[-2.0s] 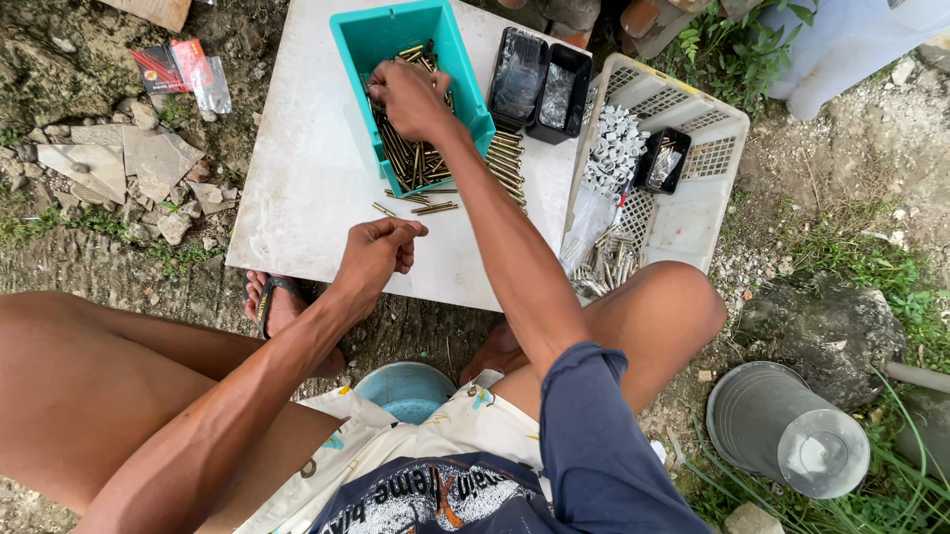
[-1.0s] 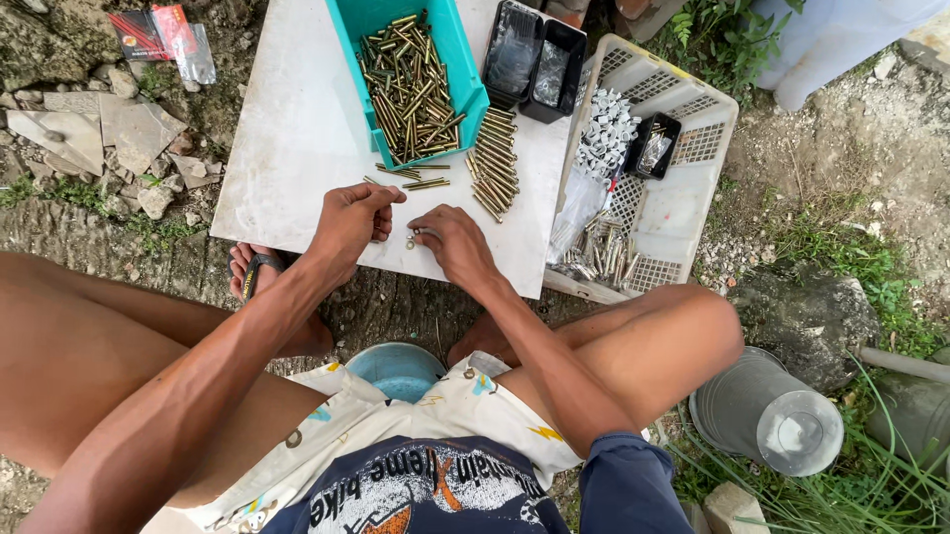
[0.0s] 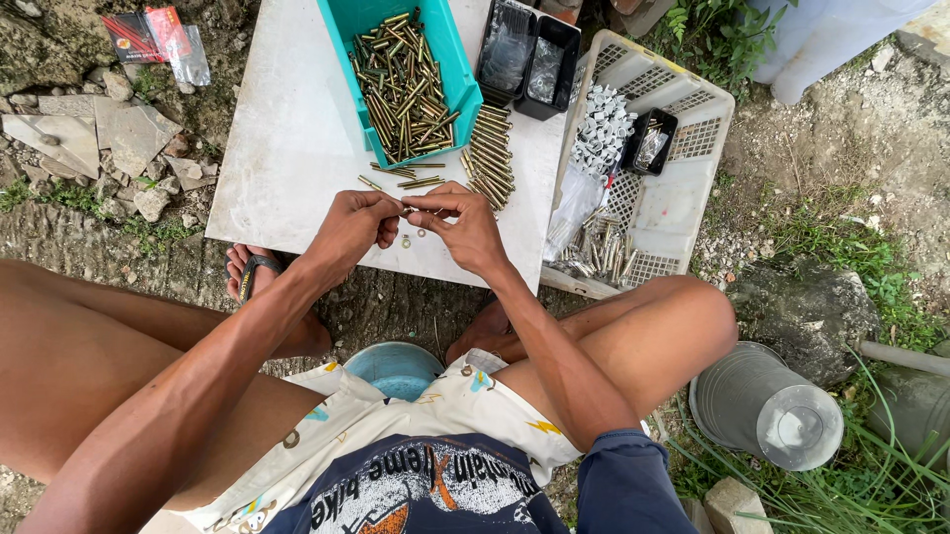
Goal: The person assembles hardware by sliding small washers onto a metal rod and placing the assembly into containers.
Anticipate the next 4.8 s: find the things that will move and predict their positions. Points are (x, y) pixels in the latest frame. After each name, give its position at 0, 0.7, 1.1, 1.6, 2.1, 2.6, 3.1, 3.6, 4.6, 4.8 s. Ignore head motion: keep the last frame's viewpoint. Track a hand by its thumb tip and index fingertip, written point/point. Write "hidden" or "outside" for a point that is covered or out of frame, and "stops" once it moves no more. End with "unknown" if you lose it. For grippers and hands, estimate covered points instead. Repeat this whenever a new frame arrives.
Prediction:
right hand: (405, 218)/(406, 195) (403, 213)/(405, 191) (412, 212)/(411, 179) (410, 235)/(412, 231) (407, 197)/(405, 181) (413, 198)/(411, 184) (413, 198)/(410, 188) (411, 196)/(410, 197) (418, 190)/(421, 202) (417, 191)/(415, 196)

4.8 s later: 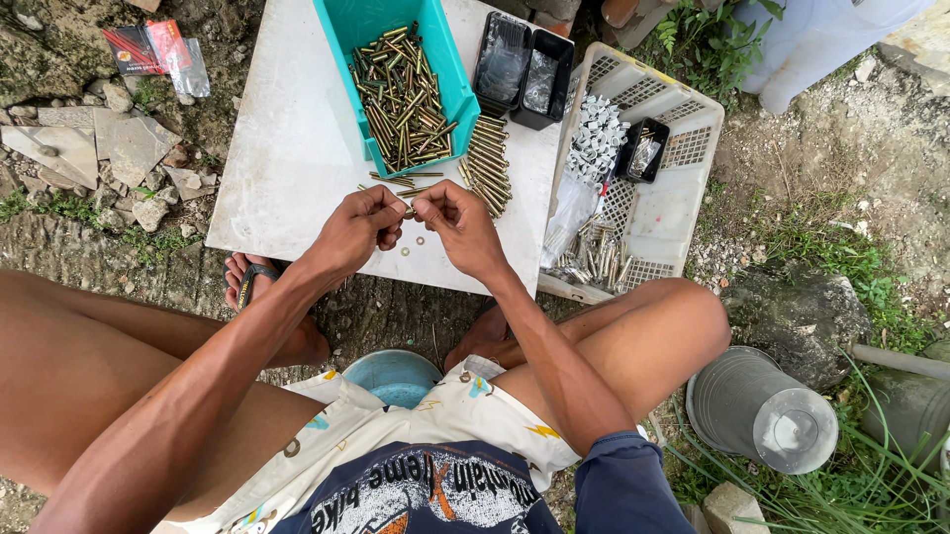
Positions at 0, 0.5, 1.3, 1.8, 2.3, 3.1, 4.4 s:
left hand: (400, 207)/(401, 217) (400, 209)/(402, 218) (404, 213)/(404, 225) (402, 210)/(403, 223) (403, 210)/(405, 223) (400, 211)/(404, 224) (413, 213)/(410, 199)
right hand: (417, 201)/(415, 205) (416, 215)/(414, 201) (418, 206)/(423, 225) (412, 220)/(410, 205) (412, 220)/(409, 196) (411, 219)/(409, 205) (427, 199)/(425, 210)

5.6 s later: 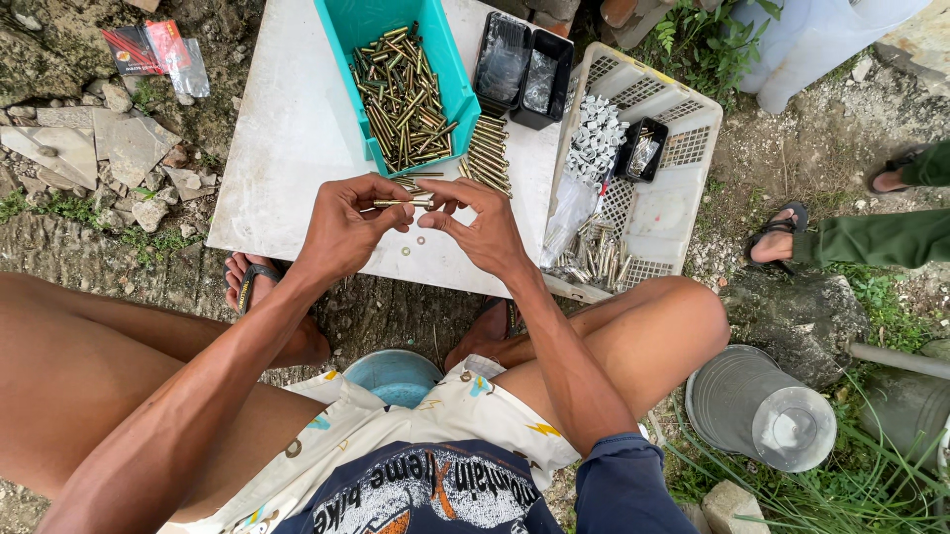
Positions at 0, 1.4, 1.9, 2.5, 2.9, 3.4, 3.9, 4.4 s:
right hand: (418, 218)/(417, 182) (415, 219)/(414, 192) (425, 205)/(418, 213) (422, 208)/(417, 195) (424, 206)/(418, 195) (426, 204)/(418, 202) (429, 204)/(421, 212) (428, 203)/(426, 223)

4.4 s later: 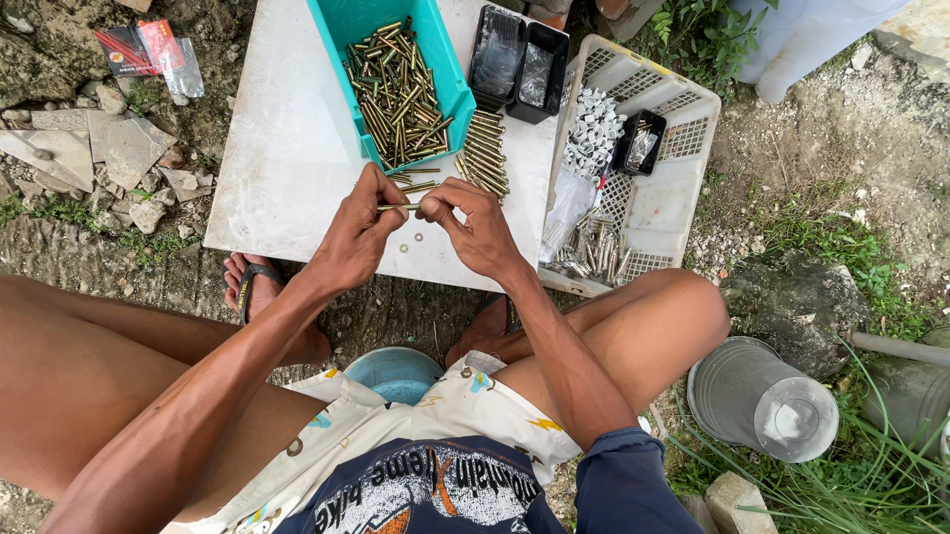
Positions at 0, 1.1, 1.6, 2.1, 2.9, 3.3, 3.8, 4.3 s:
brass anchor bolt: (401, 208) (405, 213) (430, 232) (450, 235) (504, 180) (498, 172) hidden hidden
left hand: (399, 210)/(397, 202) (399, 217)/(398, 210) (424, 235)/(425, 228) (445, 238)/(446, 230) (410, 323)/(405, 329) (395, 412)/(397, 409) (391, 408)/(396, 417) (389, 414)/(393, 419)
right hand: (424, 198)/(422, 219) (425, 202)/(425, 228) (451, 221)/(446, 247) (476, 227)/(463, 237) (514, 185)/(510, 181) (508, 180)/(509, 172) (444, 202)/(440, 194) (420, 234)/(413, 228)

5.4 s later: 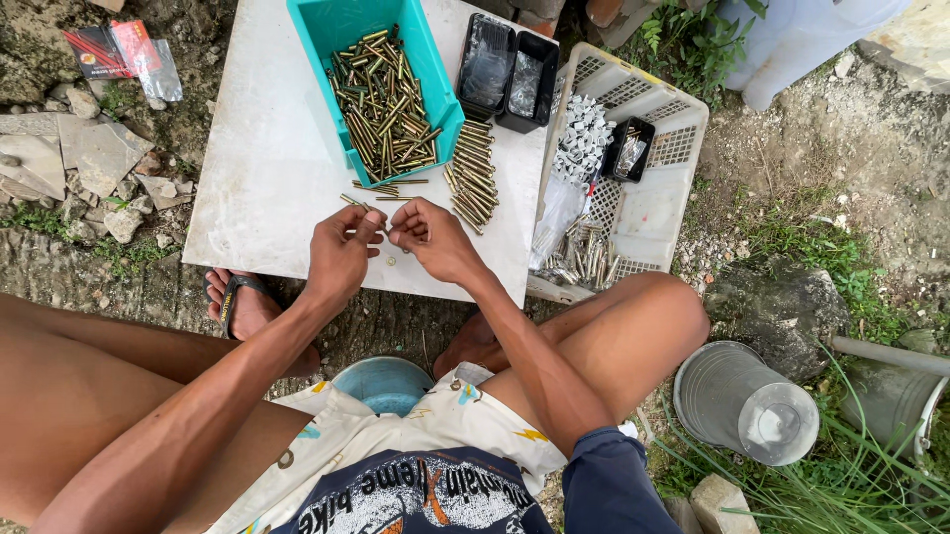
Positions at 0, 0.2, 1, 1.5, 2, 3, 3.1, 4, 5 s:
brass anchor bolt: (364, 220) (356, 210) (363, 211) (371, 213) (380, 214) (376, 213) (377, 212) (390, 200) (378, 215)
left hand: (374, 213)/(385, 217) (362, 206)/(377, 214) (370, 213)/(382, 214) (369, 207)/(383, 204) (383, 214)/(397, 207) (383, 217)/(390, 211) (383, 217)/(391, 211) (395, 222)/(402, 215) (378, 206)/(390, 207)
right hand: (393, 239)/(396, 224) (405, 215)/(401, 209) (388, 153)/(376, 147) (393, 160)/(384, 147) (384, 150)/(388, 149) (406, 138)/(394, 133) (403, 150)/(391, 148) (398, 177)/(394, 165) (424, 205)/(421, 199)

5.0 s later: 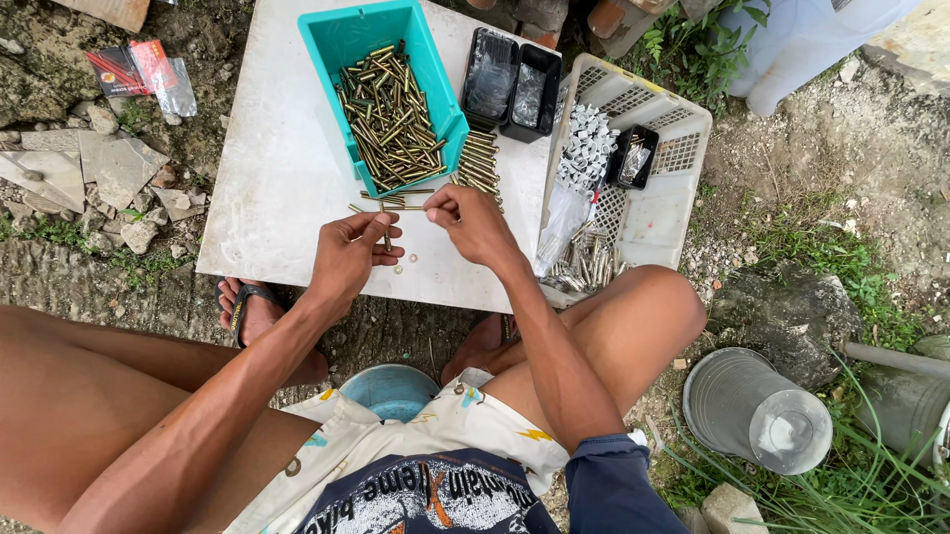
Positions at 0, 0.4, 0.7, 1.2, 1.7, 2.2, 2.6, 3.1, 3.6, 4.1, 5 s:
brass anchor bolt: (384, 225) (380, 224) (356, 217) (318, 196) (327, 202) (362, 219) (387, 209) hidden hidden hidden hidden
left hand: (385, 216)/(397, 218) (379, 215)/(394, 219) (352, 209)/(368, 211) (314, 186)/(332, 186) (323, 195)/(340, 195) (361, 217)/(376, 220) (385, 211)/(396, 209) (379, 193)/(383, 189) (348, 185)/(355, 185) (367, 210)/(376, 210) (368, 219)/(371, 215)
right hand: (429, 215)/(427, 209) (437, 204)/(430, 205) (439, 205)/(430, 205) (430, 212)/(422, 212) (419, 216)/(413, 214) (419, 201)/(409, 199) (428, 190)/(416, 188) (425, 190)/(416, 188) (409, 185)/(397, 183) (363, 67)/(359, 82) (394, 67)/(394, 78)

